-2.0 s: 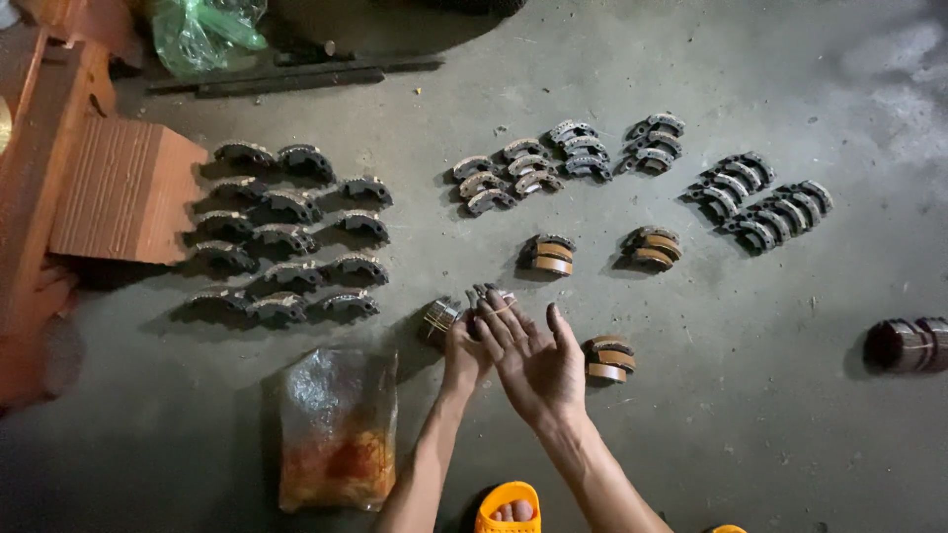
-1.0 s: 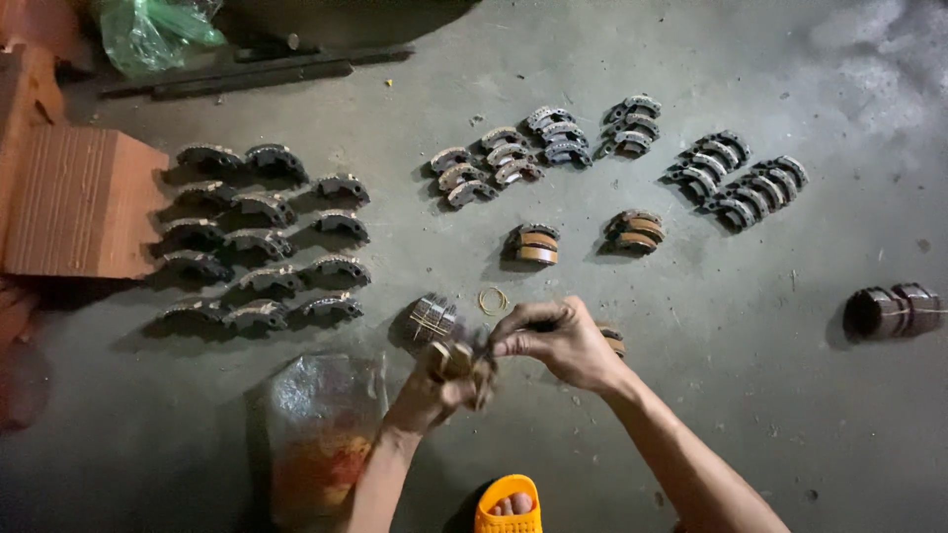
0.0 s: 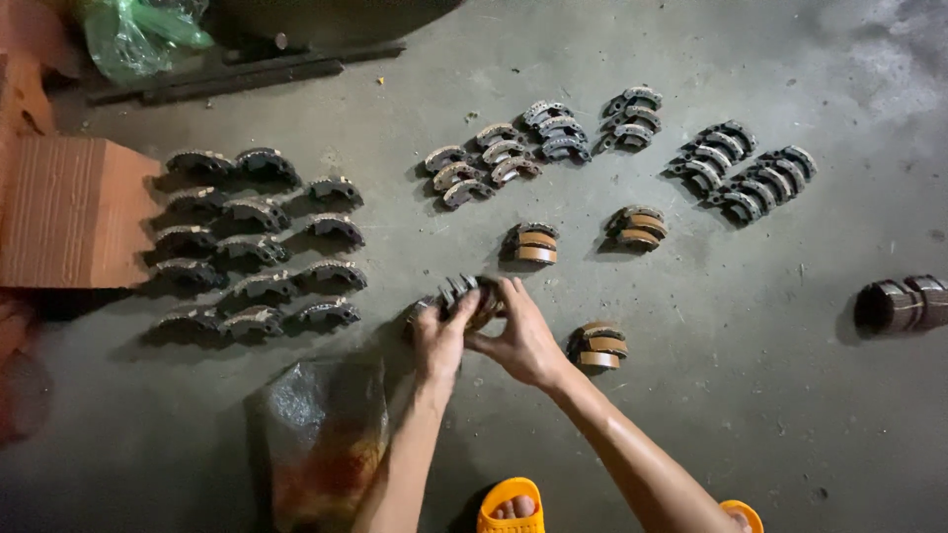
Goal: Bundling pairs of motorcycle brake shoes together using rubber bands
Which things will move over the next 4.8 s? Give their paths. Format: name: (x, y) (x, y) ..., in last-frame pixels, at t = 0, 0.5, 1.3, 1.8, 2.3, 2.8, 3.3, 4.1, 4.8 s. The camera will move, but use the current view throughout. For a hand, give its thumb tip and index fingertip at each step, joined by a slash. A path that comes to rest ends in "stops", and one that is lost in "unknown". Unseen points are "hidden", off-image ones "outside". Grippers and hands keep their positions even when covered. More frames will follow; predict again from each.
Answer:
stack of brown-lined brake shoes: (471, 299) (473, 245) (424, 256) stops
stack of brown-lined brake shoes: (536, 243) (519, 265) (494, 295) (436, 329) (400, 341) (433, 323) (433, 332) (394, 344) (398, 328)
yellow rubber band: (467, 263) (473, 245) (424, 256) stops
yellow rubber band: (482, 297) (482, 297) (482, 297) (482, 297) (453, 292) (456, 307) (460, 328) (473, 354) (473, 354)
left hand: (480, 294)/(476, 307) (439, 348)/(439, 328) (503, 296)/(502, 297) (448, 316)/(439, 313) (412, 333)/(408, 314) (466, 315)/(458, 329) (462, 346)/(443, 339) (389, 351)/(388, 317) (350, 347)/(348, 327)
right hand: (455, 340)/(477, 285) (471, 268)/(481, 210) (493, 333)/(507, 289) (479, 310)/(474, 302) (468, 301)/(478, 300) (463, 330)/(465, 318) (468, 330)/(468, 322) (469, 325)/(456, 317) (474, 319)/(451, 317)

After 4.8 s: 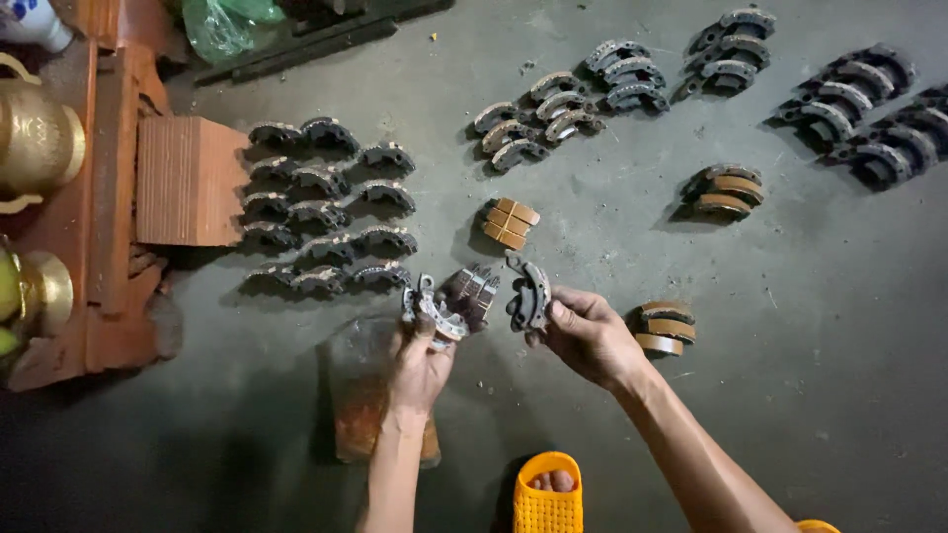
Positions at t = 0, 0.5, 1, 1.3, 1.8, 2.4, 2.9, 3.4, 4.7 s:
stack of brown-lined brake shoes: (477, 305) (482, 313) (482, 318) (488, 316) (494, 319) (494, 320) (498, 313) (525, 301) (537, 302)
left hand: (429, 318)/(429, 299) (415, 320)/(451, 292) (454, 320)/(457, 295) (455, 322)/(465, 312) (477, 343)/(475, 320) (406, 334)/(448, 308) (474, 331)/(461, 332) (464, 316)/(492, 274) (514, 301)/(513, 294)
right hand: (556, 305)/(532, 300) (550, 308)/(520, 305) (512, 347)/(517, 311) (494, 326)/(500, 312) (523, 321)/(515, 316) (524, 322)/(515, 310) (521, 309)/(523, 304) (532, 307)/(543, 297) (534, 319)/(546, 297)

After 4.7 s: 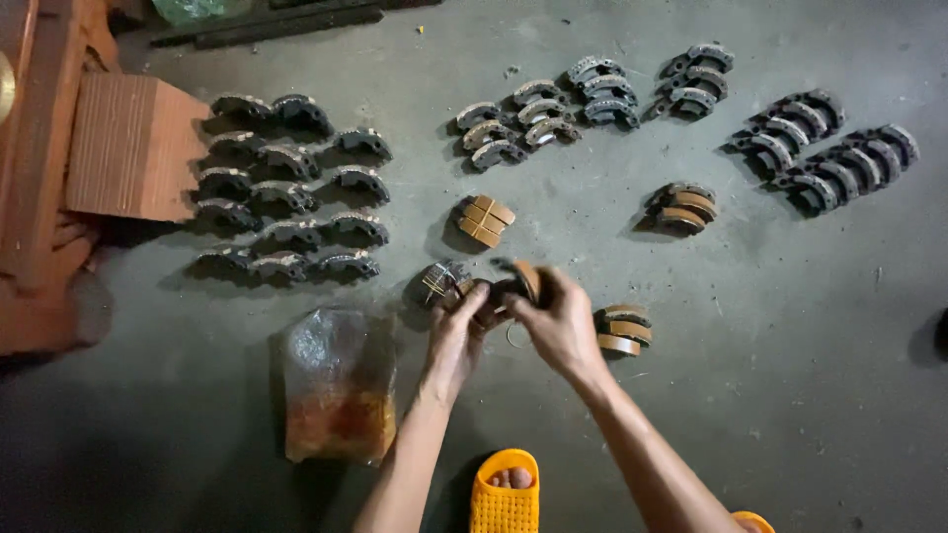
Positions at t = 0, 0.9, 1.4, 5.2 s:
stack of brown-lined brake shoes: (507, 289) (481, 305) (500, 291) (510, 280)
left hand: (483, 288)/(482, 282) (481, 301)/(471, 291) (504, 288)/(506, 270) (501, 274)/(506, 274)
right hand: (504, 305)/(516, 284) (536, 310)/(535, 299) (581, 284)/(588, 278) (642, 335)/(647, 314)

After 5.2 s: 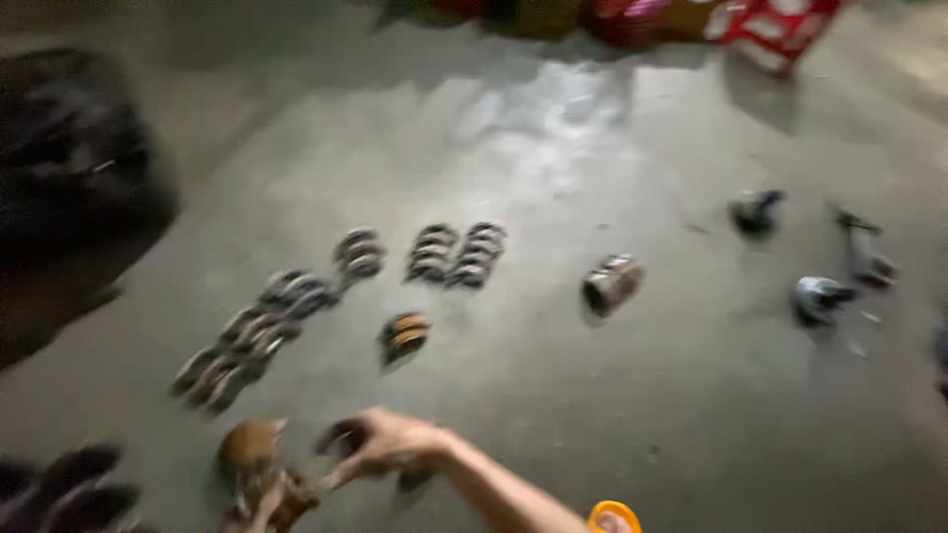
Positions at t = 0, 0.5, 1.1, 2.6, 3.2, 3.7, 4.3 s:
stack of brown-lined brake shoes: (277, 499) (307, 462) (290, 469) (323, 529) (279, 455) (297, 394) (306, 385)
yellow rubber band: hidden (317, 425) (292, 433) (301, 532) (280, 450) (292, 420) (306, 385)
left hand: (262, 502)/(271, 497) (337, 460)/(332, 451) (252, 482)/(275, 457) outside/(357, 522) (289, 460)/(299, 447) outside outside
right hand: (339, 475)/(343, 453) (317, 412)/(329, 417) (307, 409)/(253, 431) (280, 512)/(276, 501) (293, 499)/(295, 424) (288, 440)/(278, 400) outside

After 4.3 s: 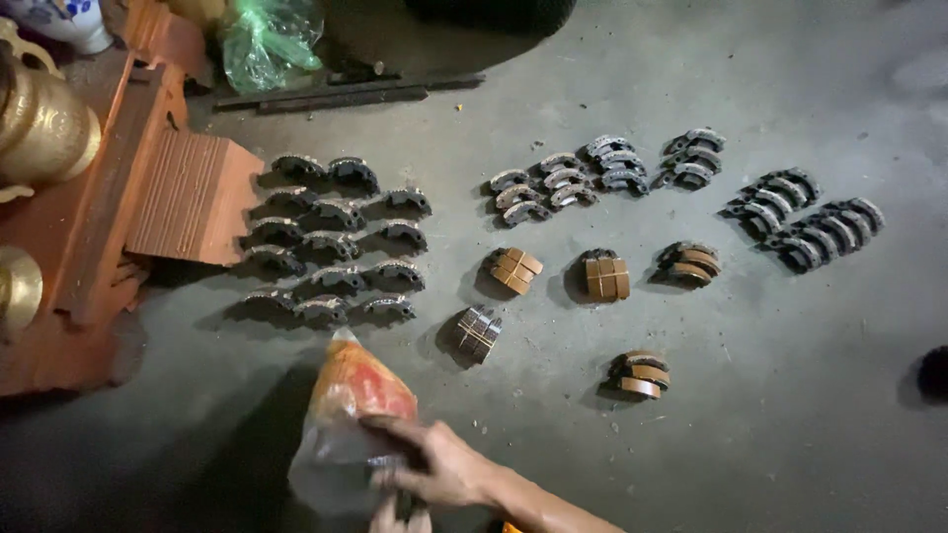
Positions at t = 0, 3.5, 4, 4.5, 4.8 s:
stack of brown-lined brake shoes: (690, 264) (690, 264) (690, 264) (674, 289) (687, 287)
clear plastic bag of rubber bands: (358, 422) hidden hidden (349, 332) (349, 332)
right hand: (392, 462)/(372, 418) (424, 327)/(428, 324) (603, 280)/(605, 265) (681, 291)/(697, 282) (650, 287)/(660, 301)

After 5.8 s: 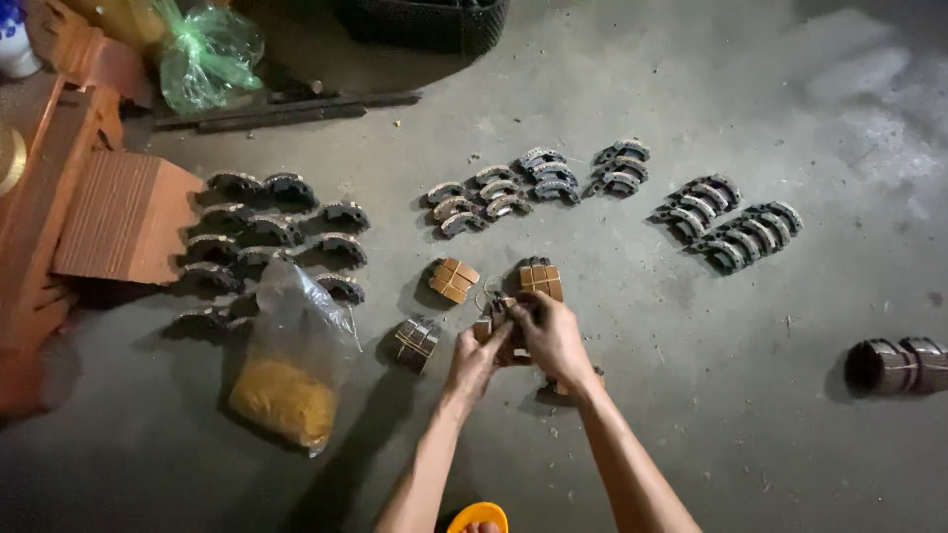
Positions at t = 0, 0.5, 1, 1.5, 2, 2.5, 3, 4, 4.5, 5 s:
stack of brown-lined brake shoes: (541, 280) (544, 273) (567, 260) (582, 255) stops
stack of brown-lined brake shoes: (504, 333) (470, 335) (455, 360) (447, 357) (464, 341) (480, 362) (469, 327) (464, 322) (475, 349) (540, 401)
yellow rubber band: (541, 280) (544, 273) (565, 264) (582, 255) stops
yellow rubber band: (484, 298) (484, 298) (484, 298) (485, 288) (489, 307) (496, 346) (498, 305) (490, 324) (496, 346) hidden
left hand: (516, 324)/(512, 332) (483, 319)/(469, 319) (457, 366)/(461, 347) (482, 369)/(467, 357) (467, 340)/(464, 345) (498, 389)/(494, 389) (455, 299)/(456, 308) (479, 332)/(462, 323) (511, 376)/(498, 363) (540, 419)/(552, 407)
right hand: (513, 305)/(514, 301) (536, 274)/(552, 262) (538, 265)/(560, 242) (497, 307)/(504, 300) (484, 339)/(481, 331) (487, 346)/(494, 336) (479, 323)/(479, 332) (484, 374)/(470, 344) (507, 352)/(506, 345) (504, 379)/(498, 364)

